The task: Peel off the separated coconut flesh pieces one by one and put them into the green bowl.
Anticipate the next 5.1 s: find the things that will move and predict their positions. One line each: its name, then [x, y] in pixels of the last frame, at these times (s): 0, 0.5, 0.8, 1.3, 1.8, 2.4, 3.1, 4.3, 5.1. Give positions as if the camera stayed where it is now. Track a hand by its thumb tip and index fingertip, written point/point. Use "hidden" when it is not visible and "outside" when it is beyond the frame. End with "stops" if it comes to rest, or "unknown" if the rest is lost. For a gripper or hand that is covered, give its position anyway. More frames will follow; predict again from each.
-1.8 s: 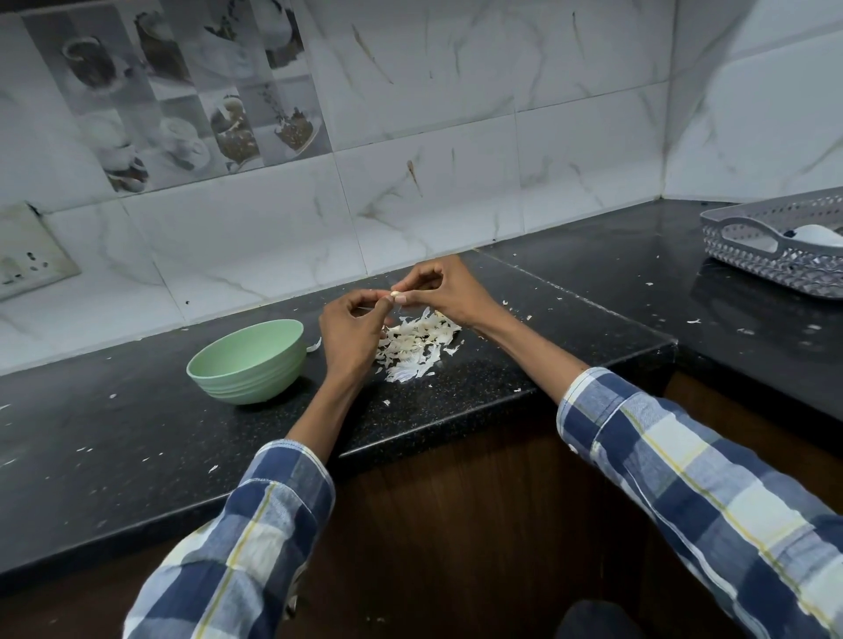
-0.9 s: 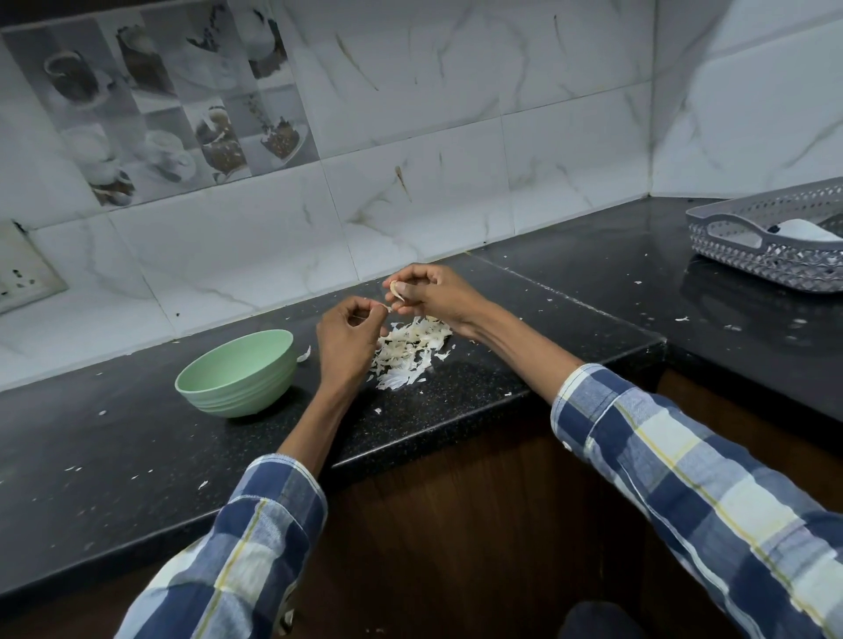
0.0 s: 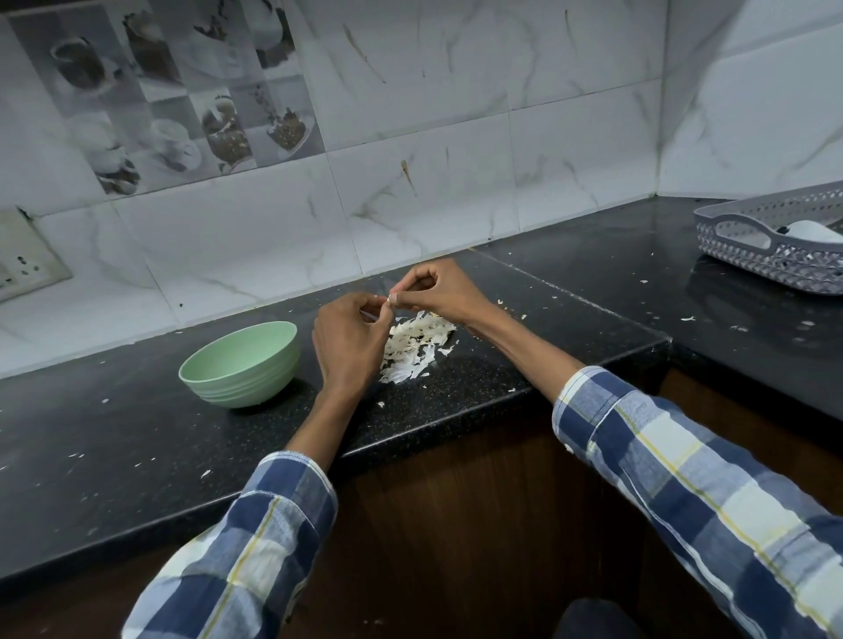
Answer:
left hand: [389, 297]/[387, 301] [388, 307]/[382, 320] [383, 299]/[381, 309] [388, 294]/[383, 297] [387, 300]/[386, 298] [373, 290]/[376, 298] [373, 281]/[381, 309] [380, 284]/[387, 311] [373, 291]/[384, 309]

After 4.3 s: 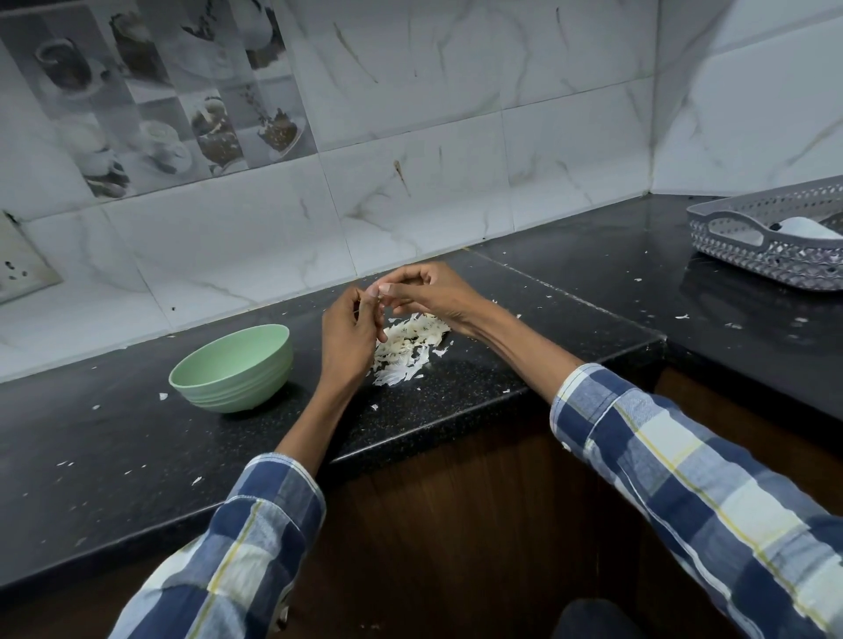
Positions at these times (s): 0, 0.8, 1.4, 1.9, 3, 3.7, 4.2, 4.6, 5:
left hand: [373, 285]/[380, 313] [366, 292]/[378, 310] [406, 309]/[393, 316] [391, 296]/[386, 299] [380, 299]/[377, 305] [384, 296]/[379, 301] [388, 298]/[386, 302] [382, 293]/[382, 298] [380, 287]/[375, 288]

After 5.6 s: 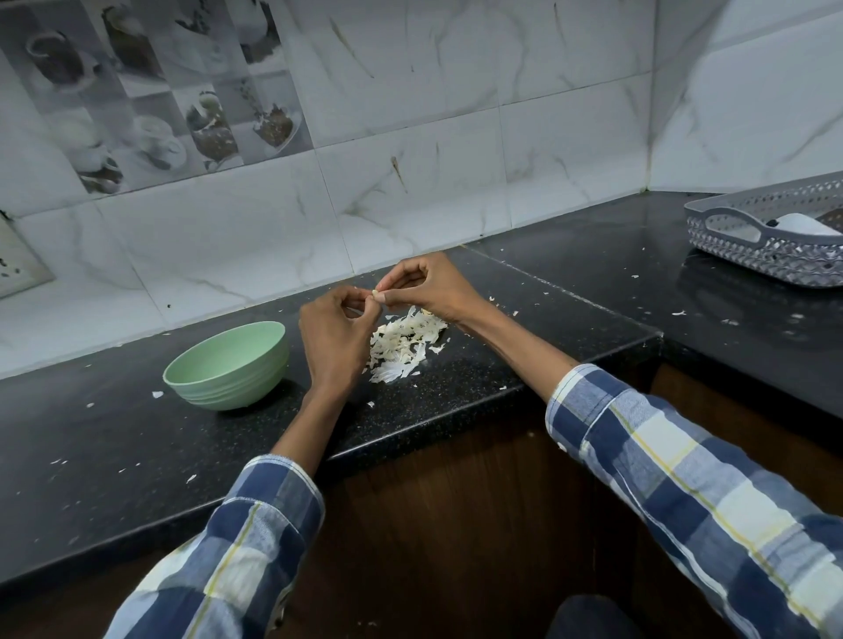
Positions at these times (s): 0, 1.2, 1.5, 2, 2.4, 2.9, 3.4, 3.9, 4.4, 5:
small pale garlic clove: [378, 296] [381, 291] [378, 290] [377, 290] [378, 291] [378, 292] [378, 295] [375, 288] [382, 274] [377, 288]
right hand: [382, 300]/[386, 291] [386, 299]/[386, 288] [384, 296]/[387, 286] [380, 293]/[385, 288] [380, 294]/[386, 288] [380, 296]/[386, 289] [382, 300]/[385, 289] [381, 298]/[378, 277] [388, 283]/[383, 272] [384, 294]/[386, 283]

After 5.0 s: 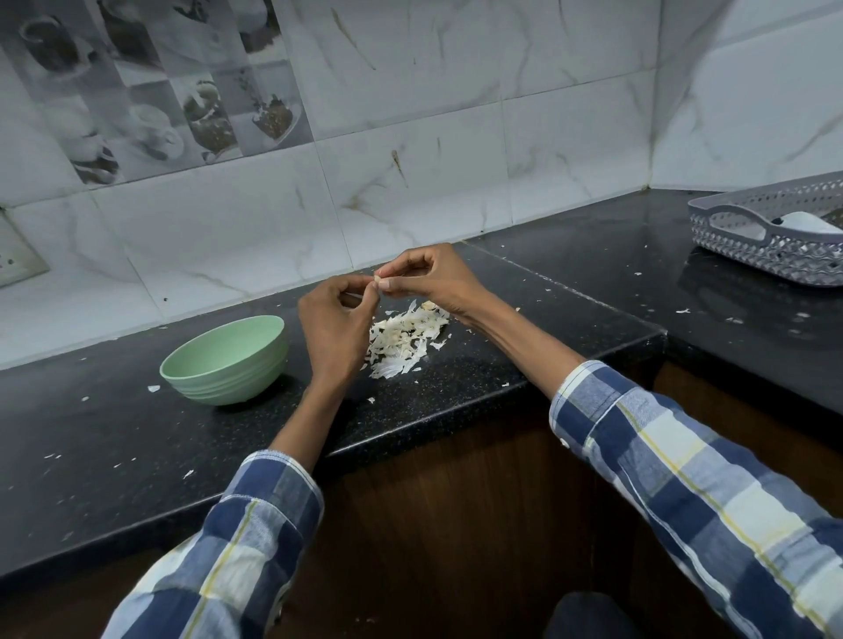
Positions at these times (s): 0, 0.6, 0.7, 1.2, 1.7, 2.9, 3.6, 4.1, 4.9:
left hand: [375, 282]/[377, 281] [378, 284]/[377, 294] [380, 285]/[376, 294] [374, 285]/[373, 290] [357, 273]/[371, 293] [381, 288]/[381, 286] stops

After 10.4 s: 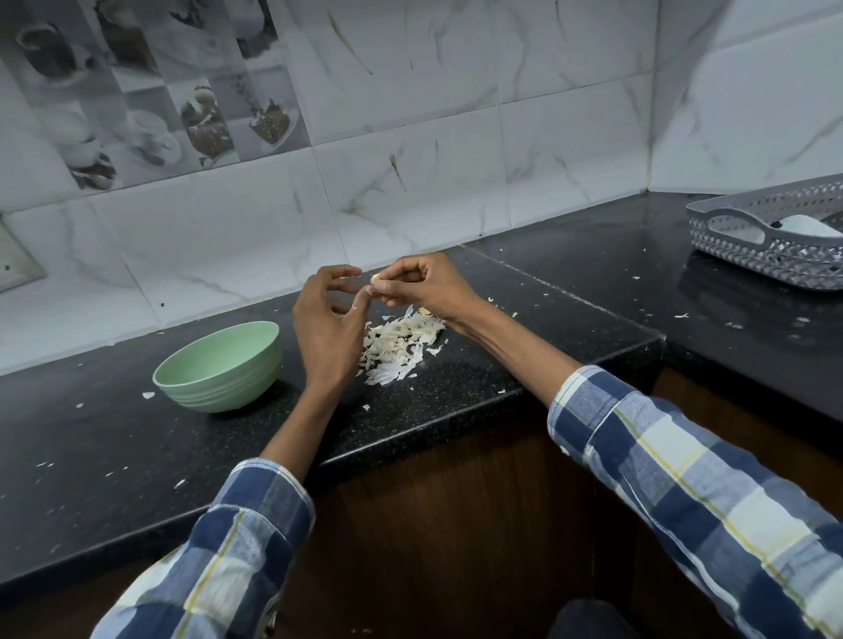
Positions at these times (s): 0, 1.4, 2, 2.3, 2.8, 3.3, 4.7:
left hand: [372, 280]/[359, 271] [369, 291]/[373, 288] [366, 294]/[371, 288] [362, 291]/[364, 290] [363, 290]/[366, 291] [364, 293]/[369, 298] [361, 296]/[351, 306]

